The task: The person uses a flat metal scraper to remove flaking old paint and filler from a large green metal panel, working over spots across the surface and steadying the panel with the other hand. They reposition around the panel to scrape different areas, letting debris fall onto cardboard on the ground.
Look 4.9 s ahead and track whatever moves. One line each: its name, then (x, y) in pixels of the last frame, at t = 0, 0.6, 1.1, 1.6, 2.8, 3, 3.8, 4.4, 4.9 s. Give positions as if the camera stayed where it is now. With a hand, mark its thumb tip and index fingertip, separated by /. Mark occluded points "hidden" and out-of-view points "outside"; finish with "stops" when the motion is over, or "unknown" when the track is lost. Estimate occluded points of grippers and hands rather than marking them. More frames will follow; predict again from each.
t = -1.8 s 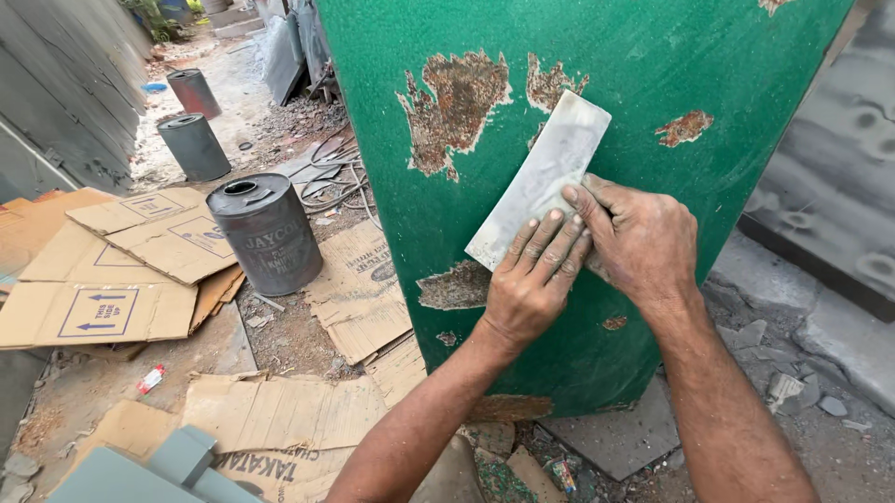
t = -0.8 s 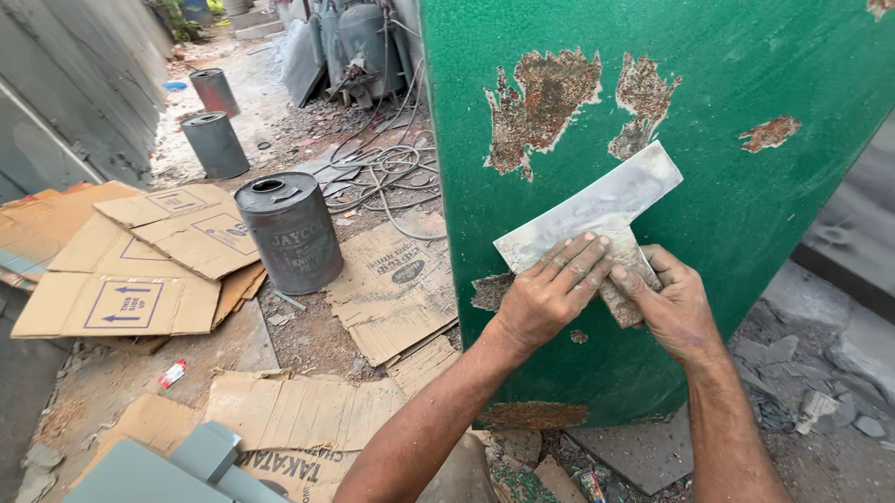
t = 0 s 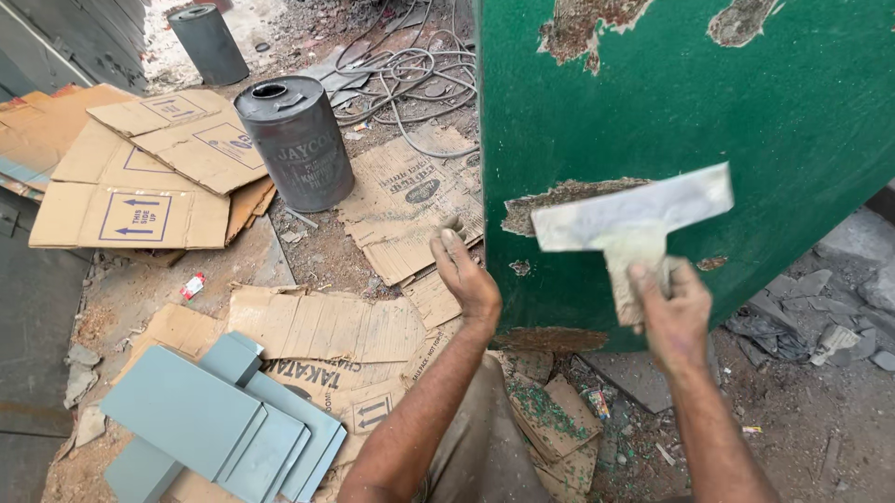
T-shaped flat metal scraper: (635, 233) (653, 47) (776, 28) (675, 95) outside outside outside outside outside
left hand: (448, 232)/(460, 218) (453, 222)/(479, 206) (514, 178)/(473, 146) (453, 159)/(480, 154) outside (791, 64)/(812, 150) outside outside outside
right hand: (634, 255)/(636, 256) (651, 117)/(645, 126) (762, 54)/(786, 28) (672, 117)/(678, 109) outside outside outside outside outside

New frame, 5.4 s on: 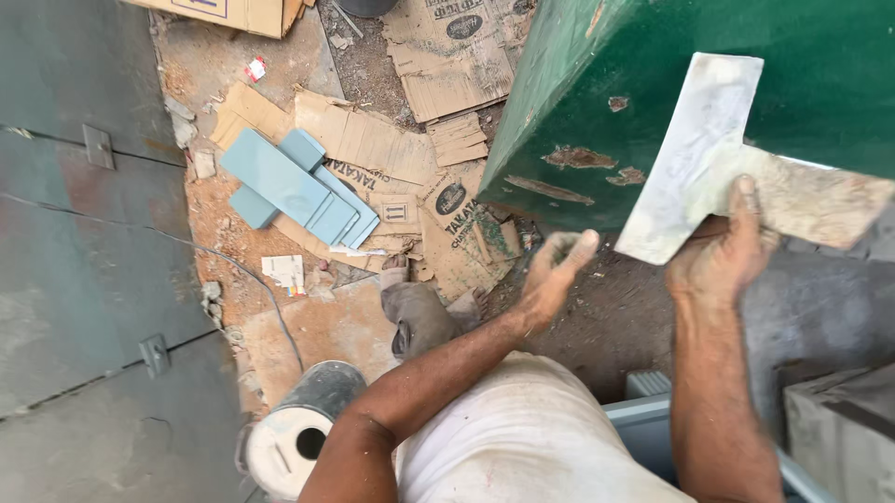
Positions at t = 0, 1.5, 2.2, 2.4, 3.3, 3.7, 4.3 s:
T-shaped flat metal scraper: (727, 170) (516, 113) (523, 105) (526, 102) (538, 91) (515, 99) (615, 161)
left hand: (592, 234)/(591, 235) (523, 103)/(524, 98) (517, 98)/(519, 97) (507, 102)/(509, 97) (508, 93)/(511, 83) (504, 101)/(509, 98) (627, 149)/(585, 154)
right hand: (746, 175)/(759, 150) (536, 122)/(509, 115) (556, 122)/(528, 125) (550, 127)/(525, 131) (555, 121)/(534, 122) (545, 137)/(534, 131) (554, 187)/(579, 165)

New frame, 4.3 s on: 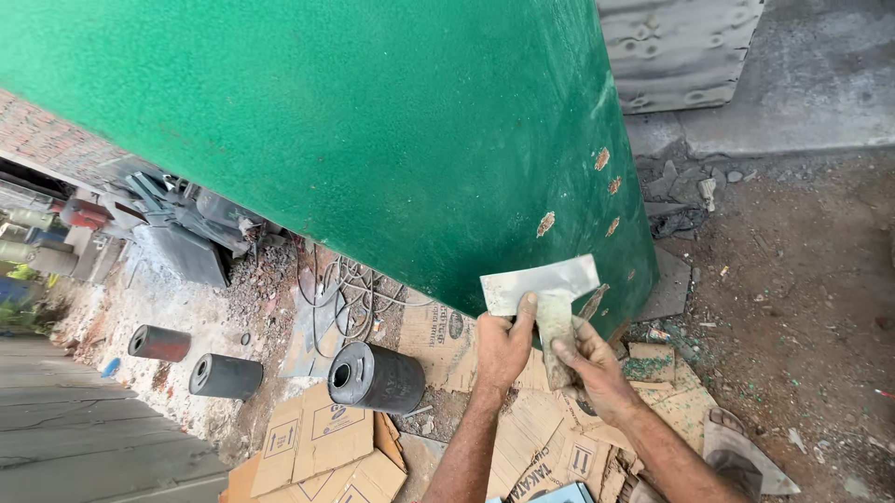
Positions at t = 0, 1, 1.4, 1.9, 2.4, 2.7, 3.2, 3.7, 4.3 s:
T-shaped flat metal scraper: (548, 299) (583, 265) (562, 256) (551, 236) (558, 231) (570, 181) (594, 276) (582, 201) (590, 202)
left hand: (534, 298)/(534, 320) (520, 356)/(519, 320) (569, 267)/(569, 272) (562, 244)/(561, 245) (573, 239)/(568, 267) (585, 204)/(582, 228) (594, 302)/(606, 293) (621, 296)/(635, 295) (593, 318)/(601, 314)
right hand: (555, 348)/(550, 318) (599, 285)/(580, 283) (595, 253)/(582, 275) (581, 239)/(573, 254) (586, 234)/(572, 255) (604, 209)/(585, 235) (639, 282)/(630, 266) (616, 187)/(599, 195) (609, 191)/(609, 196)

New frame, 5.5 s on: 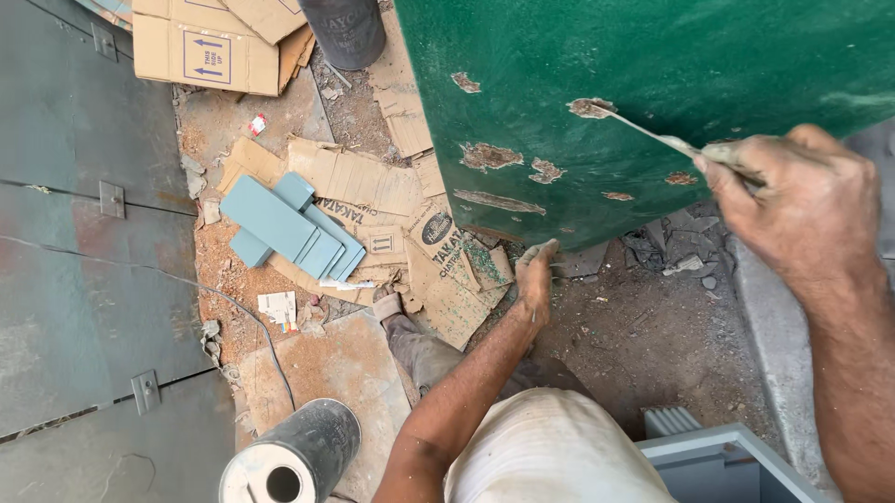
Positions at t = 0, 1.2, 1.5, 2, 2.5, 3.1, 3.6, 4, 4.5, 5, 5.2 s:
T-shaped flat metal scraper: (674, 142) (614, 126) (628, 134) (654, 116) (626, 184) (582, 201) (565, 176) (569, 176) (629, 168) (700, 178) outside
left hand: (556, 241)/(561, 248) (613, 211)/(605, 199) (607, 216)/(597, 204) (609, 217)/(603, 209) (614, 245)/(613, 240) (576, 205)/(565, 214) (558, 183)/(524, 199) (571, 188)/(572, 173) (619, 169)/(585, 189) (642, 169)/(636, 156) (492, 23)/outside
right hand: (701, 174)/(714, 169) (657, 107)/(638, 85) (687, 122)/(665, 102) (695, 109)/(720, 111) (653, 184)/(660, 171) (564, 232)/(565, 212) (555, 195)/(539, 183) (545, 201)/(539, 187) (598, 199)/(589, 186) (720, 126)/(697, 117) (867, 122)/(873, 101)

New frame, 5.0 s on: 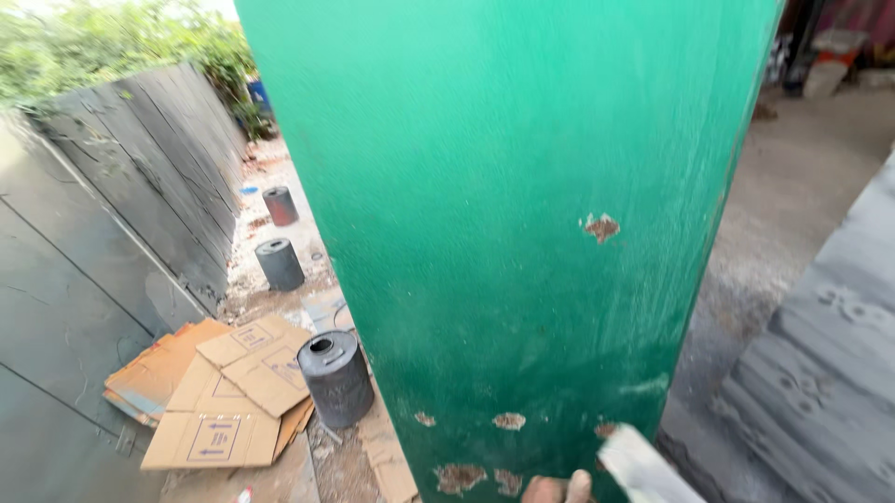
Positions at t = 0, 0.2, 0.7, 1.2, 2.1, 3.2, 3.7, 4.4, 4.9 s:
T-shaped flat metal scraper: (650, 472) (818, 413) (727, 348) (612, 340) outside outside outside outside outside
left hand: (579, 470)/(574, 461) (433, 390)/(426, 378) (408, 320)/(346, 321) (286, 302)/(255, 303) (558, 180)/(480, 99) (560, 119)/(444, 41) (577, 73)/outside (562, 75)/(430, 11) (369, 117)/(244, 83)
right hand: (636, 425)/(619, 421) (718, 403)/(716, 389) (692, 341)/(661, 333) (607, 321)/(596, 316) (592, 50)/(602, 43) outside outside outside outside

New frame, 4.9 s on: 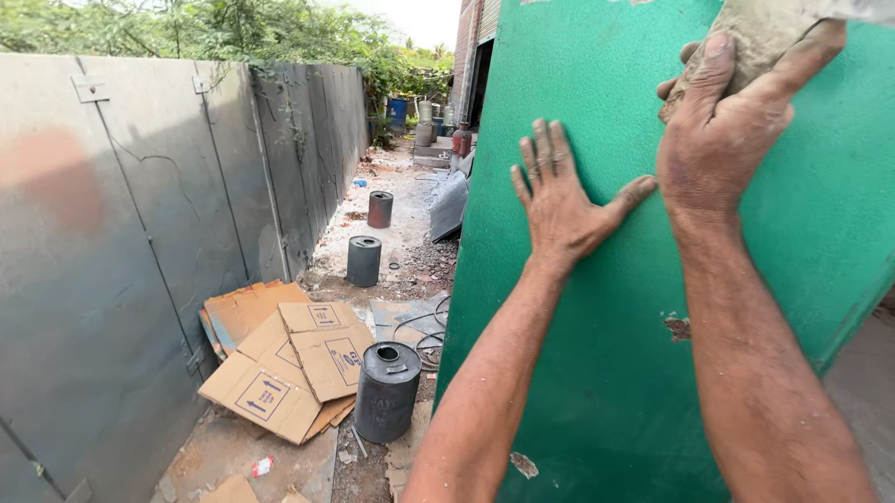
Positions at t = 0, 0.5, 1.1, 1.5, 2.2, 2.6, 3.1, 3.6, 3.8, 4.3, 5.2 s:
T-shaped flat metal scraper: (769, 28) (774, 82) (770, 59) (779, 104) (580, 59) (600, 44) outside outside (774, 113) outside outside
left hand: (649, 186)/(546, 120) (614, 196)/(506, 137) (620, 208)/(524, 134) (618, 210)/(522, 139) (594, 216)/(517, 139) (593, 216)/(517, 145) (596, 216)/(512, 147) (589, 213)/(508, 147) (578, 212)/(498, 152) (723, 342)/(652, 254) (664, 402)/(645, 360)
right hand: (723, 81)/(827, 36) (671, 101)/(755, 70) (699, 119)/(811, 100) (685, 118)/(762, 88) (568, 117)/(625, 48) (588, 102)/(654, 34) (805, 105)/(875, 104) (791, 110)/(826, 102) (730, 170)/(746, 163) outside outside

